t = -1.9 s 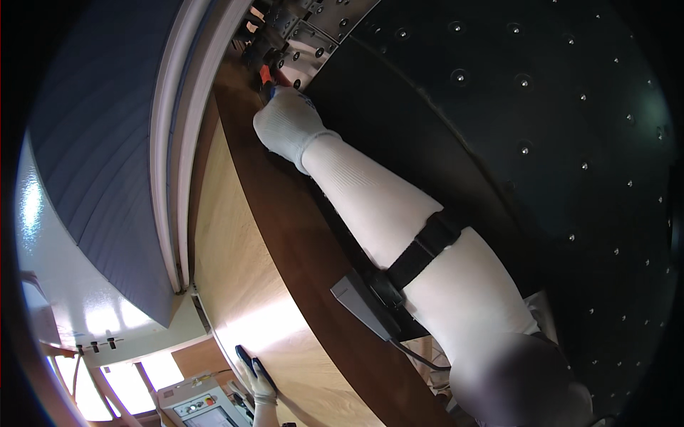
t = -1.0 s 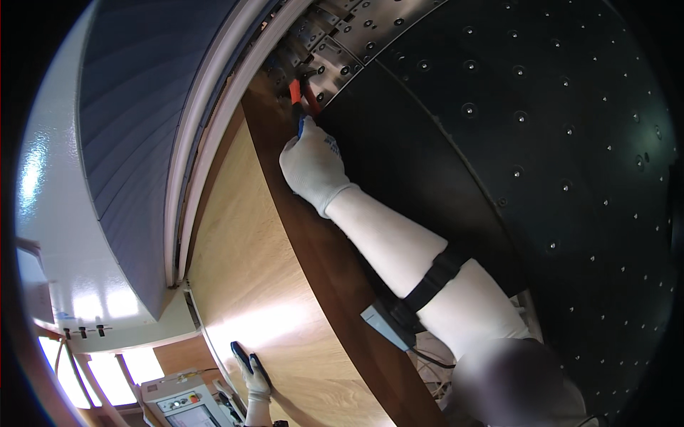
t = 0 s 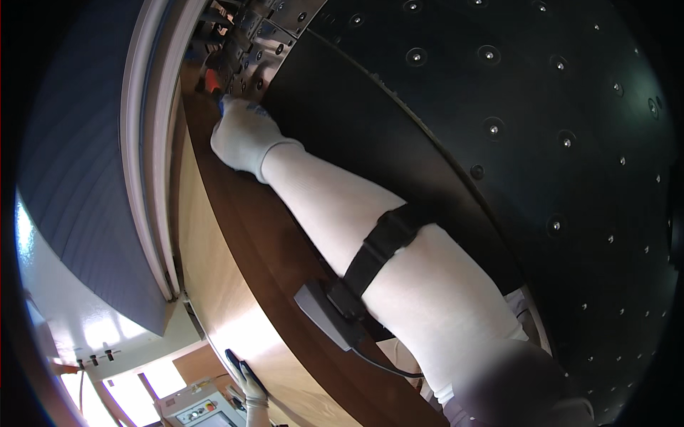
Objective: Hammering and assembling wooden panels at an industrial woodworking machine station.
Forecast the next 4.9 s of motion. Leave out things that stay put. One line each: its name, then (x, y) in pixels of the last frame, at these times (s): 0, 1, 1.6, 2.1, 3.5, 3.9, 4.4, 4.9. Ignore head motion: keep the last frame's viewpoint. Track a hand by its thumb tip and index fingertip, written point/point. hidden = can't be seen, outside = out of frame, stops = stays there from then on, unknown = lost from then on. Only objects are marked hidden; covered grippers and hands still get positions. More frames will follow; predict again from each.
claw hammer with orange and black handle: (217, 93) (203, 99) (207, 95) (210, 95) (274, 204) (293, 225) (343, 279) hidden
right hand: (222, 121)/(227, 106) (215, 131)/(222, 118) (221, 126)/(224, 110) (222, 126)/(226, 118) (310, 268)/(313, 226) (322, 280)/(319, 233) (373, 346)/(376, 296) unknown

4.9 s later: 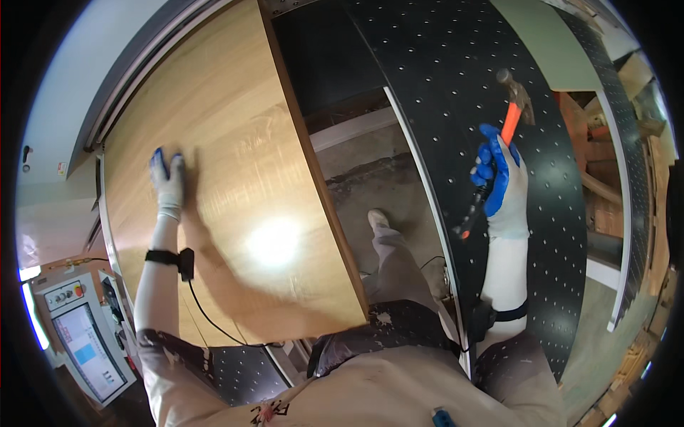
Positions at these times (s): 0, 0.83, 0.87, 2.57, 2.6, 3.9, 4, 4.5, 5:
claw hammer with orange and black handle: (502, 147) (500, 306) (498, 305) (387, 288) (382, 291) (386, 300) (388, 295) (382, 300) (380, 299)
left hand: (178, 157)/(160, 148) (347, 278)/(336, 241) (345, 284)/(338, 243) (292, 323)/(284, 290) stops
right hand: (498, 137)/(485, 129) (498, 300)/(496, 289) (494, 301)/(493, 288) (384, 293)/(386, 267) (386, 293)/(389, 267) (383, 308)/(388, 276) (385, 302)/(387, 272) (377, 309)/(380, 276) (378, 306)/(379, 277)

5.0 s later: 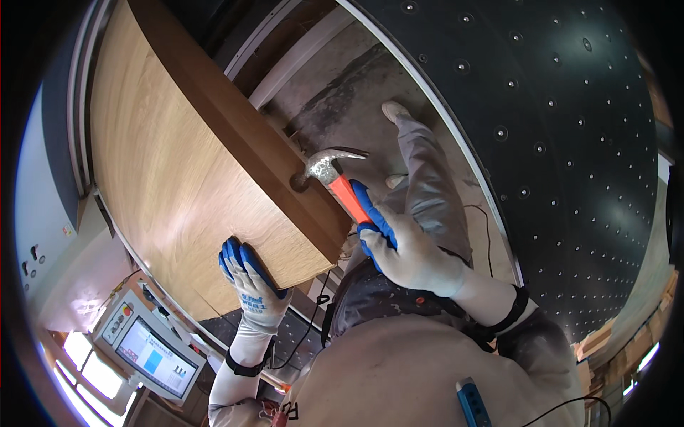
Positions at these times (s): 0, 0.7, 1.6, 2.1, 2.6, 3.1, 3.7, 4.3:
claw hammer with orange and black handle: (367, 225) (365, 218) (369, 200) (356, 234) (361, 221) (359, 202) (349, 197) (319, 167)
right hand: (365, 236)/(358, 192) (364, 223)/(358, 183) (367, 202)/(368, 161) (357, 238)/(350, 183) (356, 228)/(345, 187) (352, 210)/(350, 170) (345, 201)/(340, 159) (314, 176)/(313, 149)

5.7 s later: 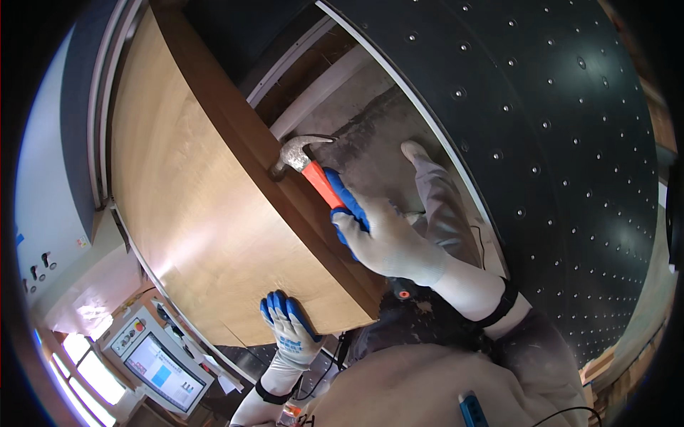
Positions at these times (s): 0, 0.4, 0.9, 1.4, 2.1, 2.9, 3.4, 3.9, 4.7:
claw hammer with orange and black handle: (341, 212) (302, 135) (249, 93) (253, 19) (305, 30) (250, 83) (231, 77) (235, 87) (261, 87)
left hand: (323, 320)/(288, 298) (330, 327)/(300, 304) (318, 329)/(310, 318) (334, 333)/(312, 313) (244, 109)/(232, 86) (234, 170)/(225, 123) (232, 164)/(224, 123) (228, 155)/(225, 119) (229, 152)/(224, 118)
right hand: (337, 222)/(332, 179) (297, 145)/(295, 117) (247, 99)/(257, 77) (271, 41)/(279, 25) (305, 46)/(310, 37) (246, 86)/(254, 71) (227, 83)/(237, 58) (233, 92)/(242, 67) (256, 94)/(258, 79)

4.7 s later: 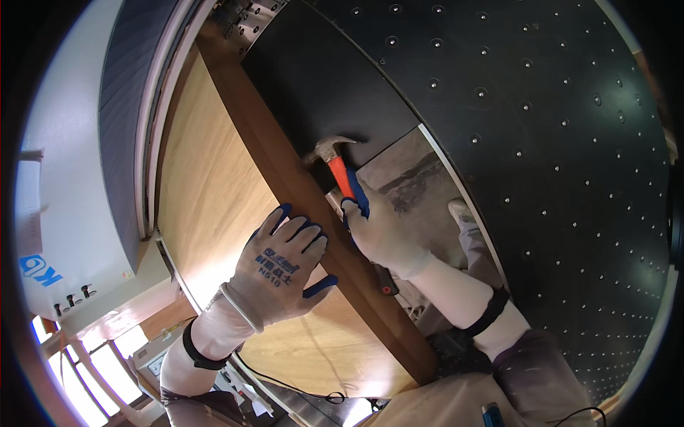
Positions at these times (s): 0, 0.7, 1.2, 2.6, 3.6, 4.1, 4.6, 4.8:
claw hammer with orange and black handle: (349, 201) (597, 242) (597, 266) stops
stack of light wood-grain panels: (240, 246) (240, 246) (240, 246) (240, 246) (240, 246) (240, 246) (217, 272) (173, 289)
left hand: (329, 279)/(319, 241) (308, 350)/(277, 344) (303, 352)/(304, 344) (429, 383)/(419, 376) (302, 370)/(298, 357) (299, 380)/(297, 363) (260, 333)/(259, 327) (198, 341)/(195, 335)
right hand: (344, 206)/(341, 180) (594, 205)/(598, 187) (442, 292)/(424, 279) (399, 342)/(396, 309) (444, 316)/(432, 295) (477, 301)/(463, 296) (399, 227)/(382, 213) (334, 111)/(342, 55)

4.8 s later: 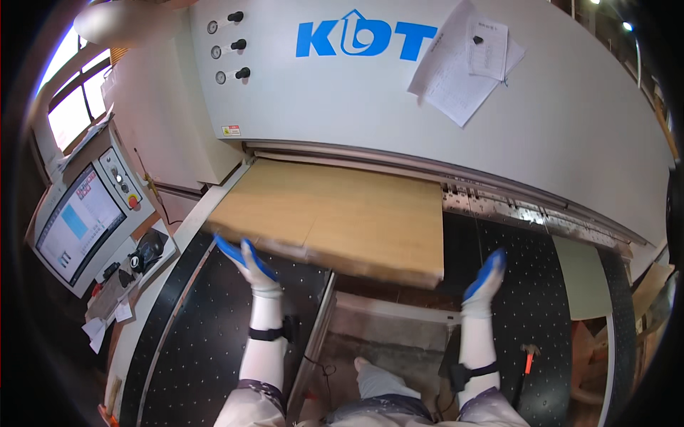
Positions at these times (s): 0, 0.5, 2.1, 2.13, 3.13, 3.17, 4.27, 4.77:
claw hammer with orange and black handle: (526, 375) (526, 375) (132, 386) (123, 379) (114, 380) stops
left hand: (243, 246)/(220, 237) (349, 422)/(349, 396) outside outside outside outside unknown
right hand: (498, 263)/(498, 255) (495, 359)/(518, 347) (158, 395)/(150, 383) (145, 386)/(137, 373) outside/(234, 421) outside/(249, 424) (368, 389)/(355, 385) outside

